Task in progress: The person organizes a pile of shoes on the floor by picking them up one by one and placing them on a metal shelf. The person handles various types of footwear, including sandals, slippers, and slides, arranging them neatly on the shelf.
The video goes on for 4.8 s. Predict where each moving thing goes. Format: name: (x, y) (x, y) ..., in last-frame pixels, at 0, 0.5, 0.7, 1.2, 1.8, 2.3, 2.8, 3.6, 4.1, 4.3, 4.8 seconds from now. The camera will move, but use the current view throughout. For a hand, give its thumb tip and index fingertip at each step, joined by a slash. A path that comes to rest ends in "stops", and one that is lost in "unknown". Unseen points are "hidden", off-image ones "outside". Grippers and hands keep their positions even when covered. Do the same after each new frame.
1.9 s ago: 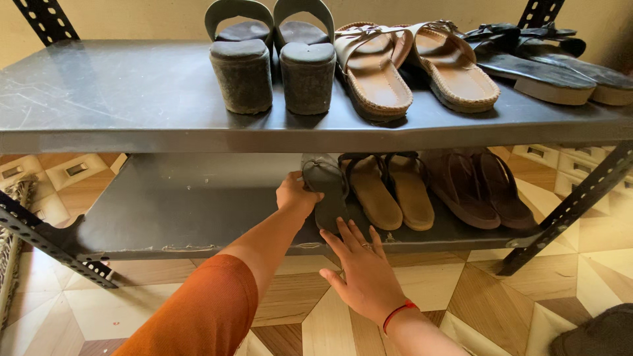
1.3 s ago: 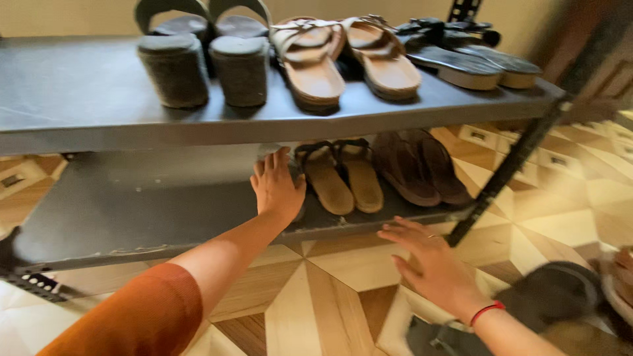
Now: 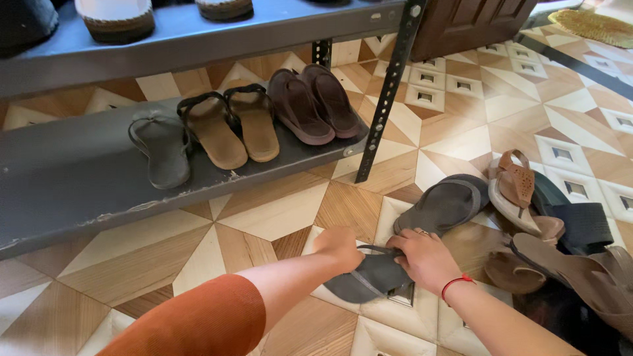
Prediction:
gray thin-strap flip-flop: (376, 278) (377, 286) (372, 287) (348, 261) (268, 241) (143, 203) (48, 147) (82, 148) (90, 155) stops
left hand: (362, 256)/(348, 250) (346, 261)/(349, 253) (343, 257)/(351, 253) (325, 238)/(309, 198) (257, 230)/(244, 216) (159, 183)/(158, 179) (59, 140)/(60, 139) (84, 154)/(78, 144) (109, 148)/(86, 133) (131, 136)/(113, 115) (232, 153)/(230, 133)
right hand: (400, 261)/(389, 246) (385, 267)/(386, 259) (376, 266)/(379, 259) (365, 241)/(368, 236) (315, 226)/(315, 229) (215, 202)/(224, 201) (140, 191)/(154, 184) (149, 203)/(146, 176) (159, 202)/(153, 175) (182, 200)/(180, 173) (301, 194)/(303, 168)

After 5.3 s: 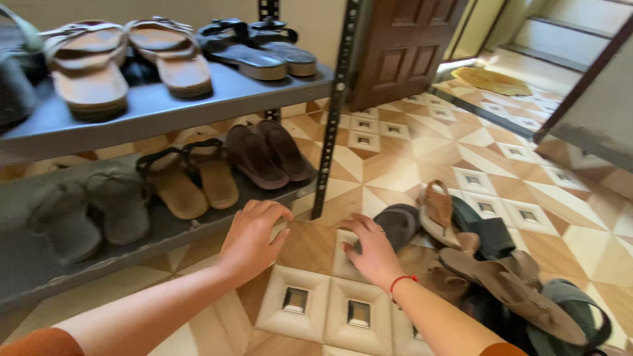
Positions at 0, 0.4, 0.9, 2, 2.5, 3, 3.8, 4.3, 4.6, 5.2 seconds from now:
brown leather thong sandal: (509, 295) (509, 295) (525, 295) (528, 283) (476, 276) (378, 277) (181, 267) (23, 267) outside outside
left hand: (285, 232)/(286, 219) (350, 246)/(351, 234) (452, 278)/(452, 270) (497, 282)/(495, 272) (446, 266)/(444, 246) (357, 253)/(356, 246) (178, 250)/(180, 242) (19, 264)/(22, 260) outside outside
right hand: (344, 246)/(344, 222) (438, 261)/(441, 254) (541, 282)/(542, 278) (549, 262)/(533, 275) (493, 228)/(485, 253) (401, 222)/(399, 236) (261, 231)/(262, 223) (113, 270)/(125, 252) (99, 280)/(108, 252) (88, 281)/(94, 254)

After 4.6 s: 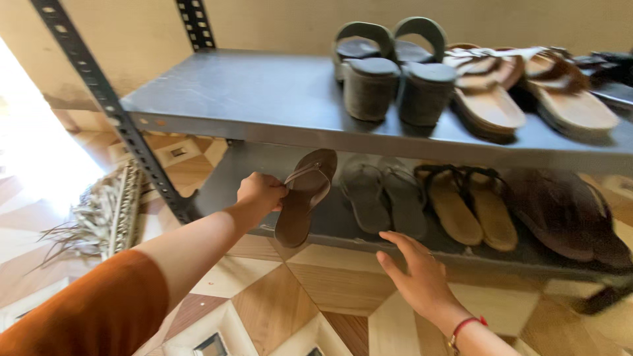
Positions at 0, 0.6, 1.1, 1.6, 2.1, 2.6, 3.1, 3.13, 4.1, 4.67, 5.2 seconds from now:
brown leather thong sandal: (306, 195) (282, 187) (286, 190) (297, 196) (297, 196) (297, 196) hidden hidden hidden hidden hidden
left hand: (286, 190)/(285, 189) (263, 180)/(259, 184) (271, 181)/(264, 182) (312, 167)/(313, 167) (421, 208)/(409, 203) (550, 271)/(540, 262) outside outside outside outside outside
right hand: (380, 257)/(384, 235) (364, 249)/(368, 229) (366, 258)/(368, 235) (410, 271)/(407, 242) (495, 292)/(494, 257) outside outside outside outside outside outside

